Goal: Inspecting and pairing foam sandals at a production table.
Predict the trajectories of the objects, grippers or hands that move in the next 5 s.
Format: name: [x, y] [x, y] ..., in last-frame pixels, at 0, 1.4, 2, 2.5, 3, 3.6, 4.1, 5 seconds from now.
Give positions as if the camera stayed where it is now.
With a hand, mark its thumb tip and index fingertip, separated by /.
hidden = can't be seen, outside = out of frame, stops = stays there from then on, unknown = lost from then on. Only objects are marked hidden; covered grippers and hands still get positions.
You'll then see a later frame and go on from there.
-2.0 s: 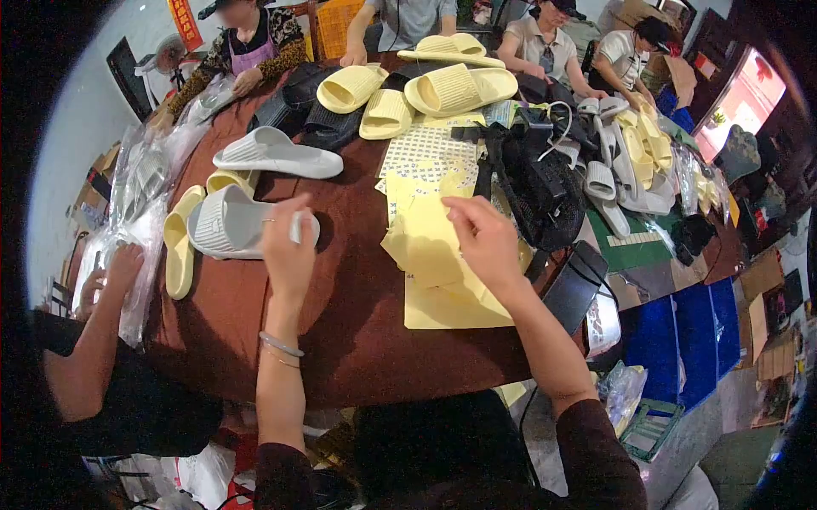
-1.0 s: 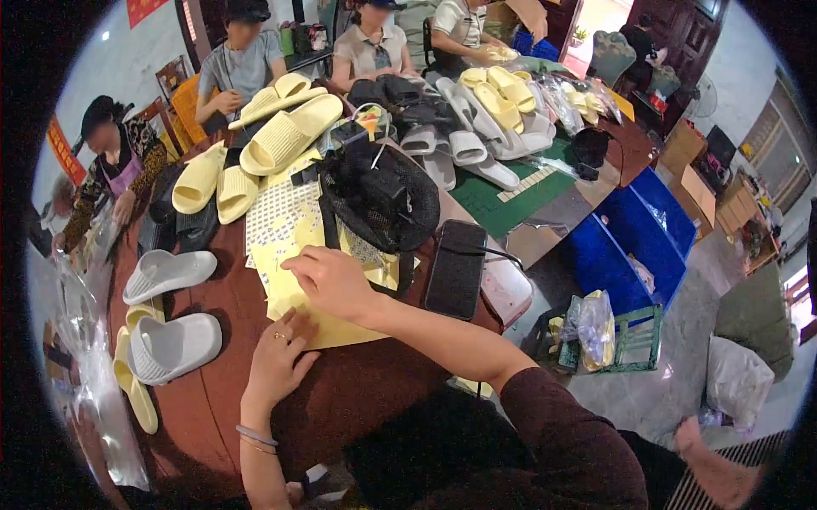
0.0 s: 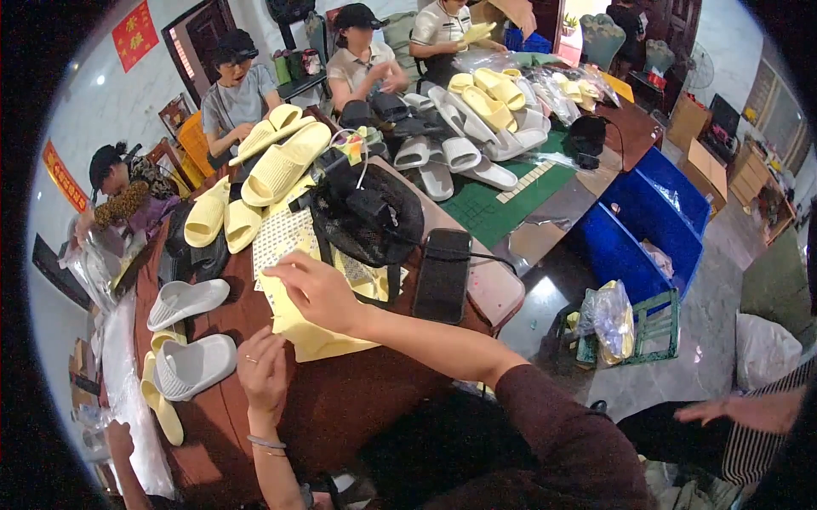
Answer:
pair of light grey foam sandals: [472, 147] [462, 148] [511, 150] [489, 68] [264, 403] [296, 402] [305, 399] [253, 360]
left hand: [280, 352]/[281, 342] [320, 431]/[309, 421] [319, 417]/[315, 409] [339, 416]/[321, 392] [303, 453]/[285, 426] [326, 456]/[330, 434] [282, 437]/[272, 427] [230, 402]/[256, 387]
right hand: [287, 284]/[271, 271] [471, 162]/[474, 169] [551, 134]/[553, 137] [558, 117]/[539, 94] [372, 357]/[343, 342] [371, 351]/[348, 342] [372, 356]/[355, 352] [368, 336]/[357, 323]

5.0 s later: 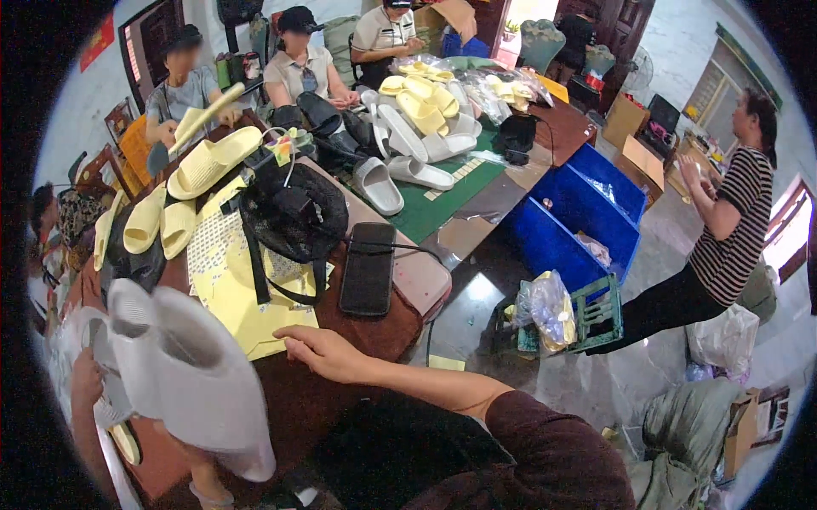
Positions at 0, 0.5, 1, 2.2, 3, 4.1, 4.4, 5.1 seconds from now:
pair of light grey foam sandals: [185, 376] [188, 363] [197, 369] [205, 367] [199, 374] [203, 367] [204, 370] [200, 375]
left hand: [171, 423]/[194, 406] [176, 357]/[179, 368] [195, 355]/[191, 369] stops
right hand: [290, 340]/[278, 329] [213, 313]/[206, 303] [232, 385]/[228, 380] [255, 385]/[253, 383] [249, 398]/[247, 392] [250, 397]/[244, 385] stops

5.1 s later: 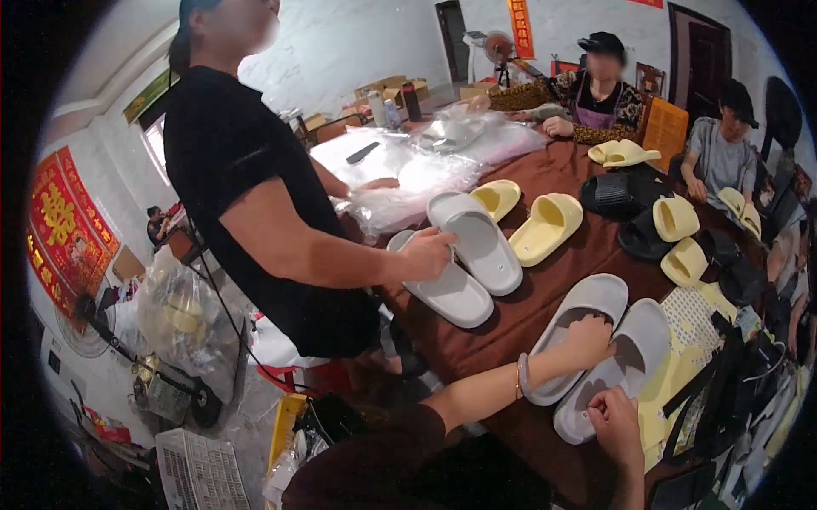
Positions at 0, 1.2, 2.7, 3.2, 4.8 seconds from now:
left hand: [613, 347]/[600, 337] [623, 353]/[611, 340] [606, 343]/[587, 328] [602, 341]/[584, 326] [598, 329]/[585, 314]
right hand: [588, 419]/[596, 410] [599, 418]/[603, 410] [576, 414]/[586, 402] [579, 406]/[580, 403] [574, 391]/[575, 389]

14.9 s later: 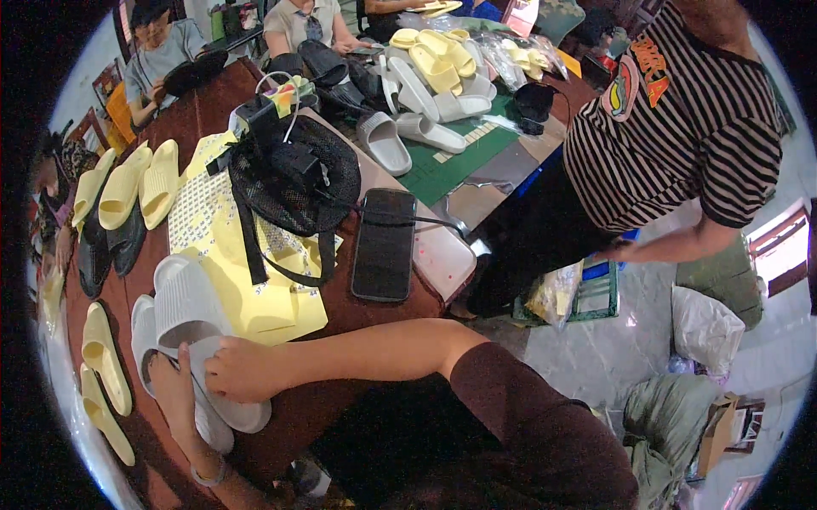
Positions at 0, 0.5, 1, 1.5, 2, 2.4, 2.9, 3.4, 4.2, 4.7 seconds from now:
pair of light grey foam sandals: [194, 344] [194, 344] [194, 344] [191, 350] [195, 358] [189, 349] [169, 342] [127, 346] [133, 378] [133, 378]
left hand: [180, 345]/[166, 357] [181, 344]/[167, 356] [182, 343]/[167, 354] [185, 348]/[172, 364] [195, 341]/[179, 355] [189, 345]/[175, 357] [154, 347]/[156, 361] [121, 370]/[121, 374] [220, 345]/[195, 318] [225, 346]/[200, 318]
right hand: [229, 397]/[224, 385] [229, 396]/[224, 386] [230, 397]/[224, 386] [234, 397]/[224, 391] [235, 383]/[225, 369] [235, 389]/[229, 384] [241, 288]/[241, 280] [234, 314]/[235, 291] [238, 325]/[226, 283] [235, 342]/[218, 299]

